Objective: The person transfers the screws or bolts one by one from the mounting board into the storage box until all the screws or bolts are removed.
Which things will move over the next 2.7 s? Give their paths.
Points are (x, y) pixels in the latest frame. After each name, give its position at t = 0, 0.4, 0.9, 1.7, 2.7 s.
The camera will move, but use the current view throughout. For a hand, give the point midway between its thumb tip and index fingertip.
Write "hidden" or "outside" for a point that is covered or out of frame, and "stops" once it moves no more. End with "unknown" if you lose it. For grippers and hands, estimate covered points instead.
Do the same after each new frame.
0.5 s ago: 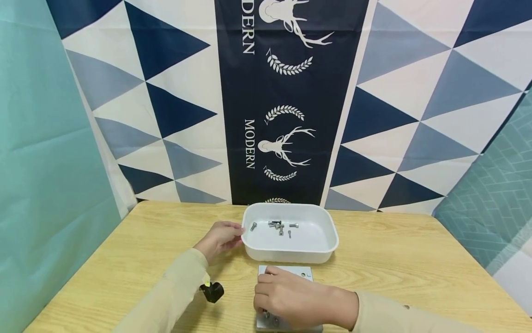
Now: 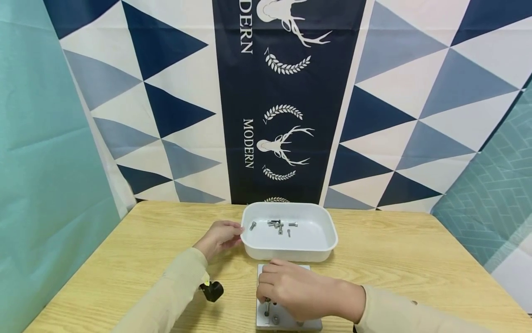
silver metal bolt: (268, 306) (271, 297) (275, 277) (278, 254) (283, 225)
right hand: (276, 300) (279, 291) (286, 273) (288, 248) (292, 223)

